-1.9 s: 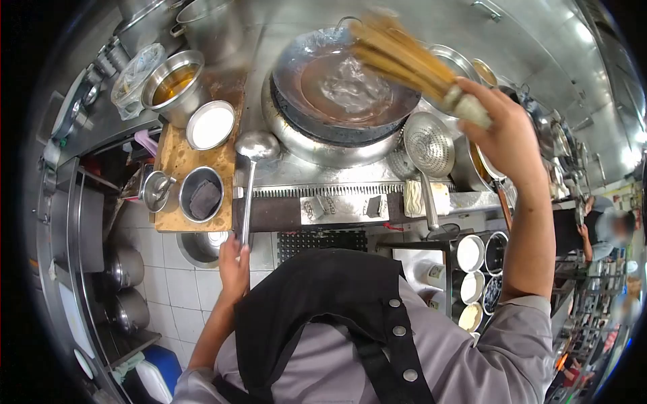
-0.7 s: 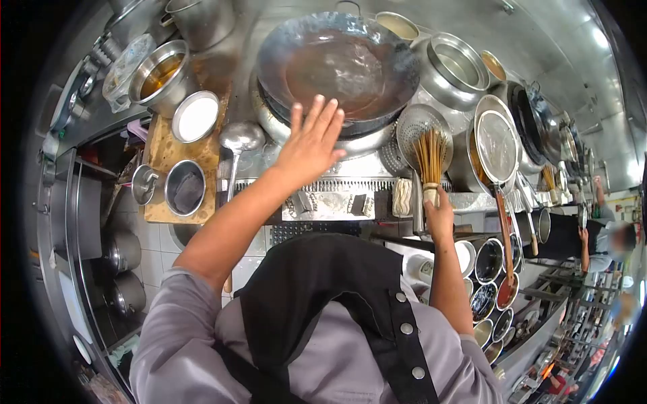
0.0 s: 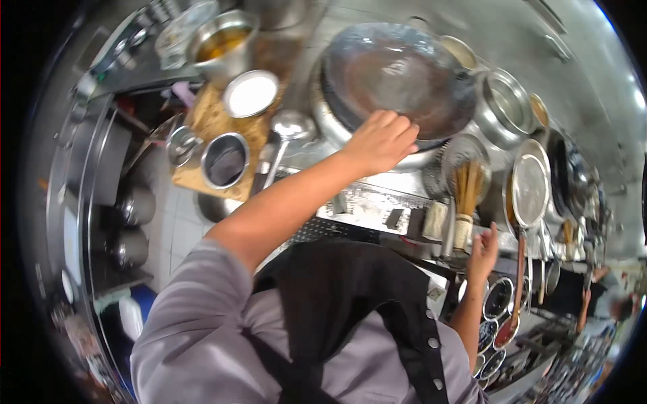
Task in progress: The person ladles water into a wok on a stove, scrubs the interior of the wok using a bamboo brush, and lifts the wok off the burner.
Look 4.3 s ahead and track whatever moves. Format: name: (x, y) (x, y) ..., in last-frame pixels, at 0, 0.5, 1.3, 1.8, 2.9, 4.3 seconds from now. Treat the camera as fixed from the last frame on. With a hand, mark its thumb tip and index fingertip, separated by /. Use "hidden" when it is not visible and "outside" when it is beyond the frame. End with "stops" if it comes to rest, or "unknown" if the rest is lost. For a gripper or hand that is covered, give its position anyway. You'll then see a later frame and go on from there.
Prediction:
large black wok: (398, 79) (396, 80) (402, 79) (402, 79) (427, 85) (389, 75)
long steel ladle with wooden handle: (279, 158) (279, 158) (279, 158) (265, 135) (533, 127) (483, 214)
left hand: (408, 149)/(409, 131) (411, 142)/(399, 137) (299, 198)/(291, 166) (268, 222)/(266, 202) (420, 147)/(420, 137) (401, 147)/(409, 140)
right hand: (476, 235)/(492, 221) (477, 235)/(492, 218) (452, 233)/(461, 216) (285, 252)/(280, 219) (541, 148)/(543, 151) (483, 353)/(500, 297)

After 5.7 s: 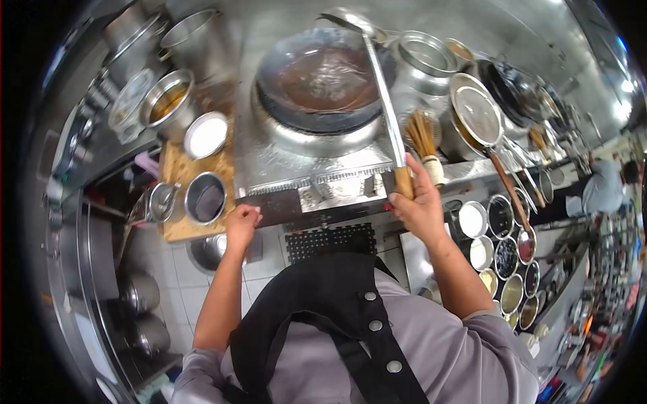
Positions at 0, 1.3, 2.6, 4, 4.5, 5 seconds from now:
bamboo wok brush: (426, 145) (374, 134) (324, 65) (318, 40) (335, 84) (387, 76)
long steel ladle with wooden handle: (383, 96) (428, 167) (417, 138) stops
left hand: (261, 209)/(257, 204) (393, 169)/(398, 133) (350, 109)/(346, 106) (343, 110)/(339, 107) (343, 108)/(336, 110) (347, 105)/(339, 111)
right hand: (394, 196)/(405, 157) (428, 235)/(440, 213) (346, 71)/(343, 66) (335, 54)/(330, 38) (360, 83)/(349, 72) (411, 73)/(398, 65)

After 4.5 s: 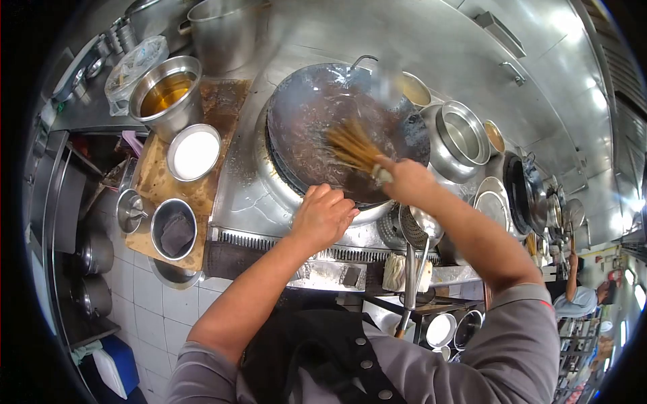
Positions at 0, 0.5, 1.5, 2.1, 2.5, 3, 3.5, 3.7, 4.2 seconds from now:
large black wok: (344, 133) (342, 132) (346, 132) (349, 134) (353, 131) (358, 133) (357, 133) (353, 131) (379, 127)
bamboo wok brush: (357, 151) (420, 169) (385, 94) (331, 90) (308, 109) (412, 115) (362, 162) (393, 108) (385, 182)
left hand: (356, 211)/(349, 209) (362, 207)/(350, 208) (352, 210)/(348, 207) (352, 204)/(341, 207) (353, 205)/(341, 208) (349, 203)/(335, 206) (348, 204)/(338, 204) stops
right hand: (387, 174)/(381, 152) (452, 190)/(440, 170) (422, 126)/(414, 102) (341, 124)/(347, 101) (336, 136)/(332, 122) (423, 142)/(422, 135) (392, 182)/(385, 162) (401, 135)/(400, 124) (419, 190)/(408, 180)

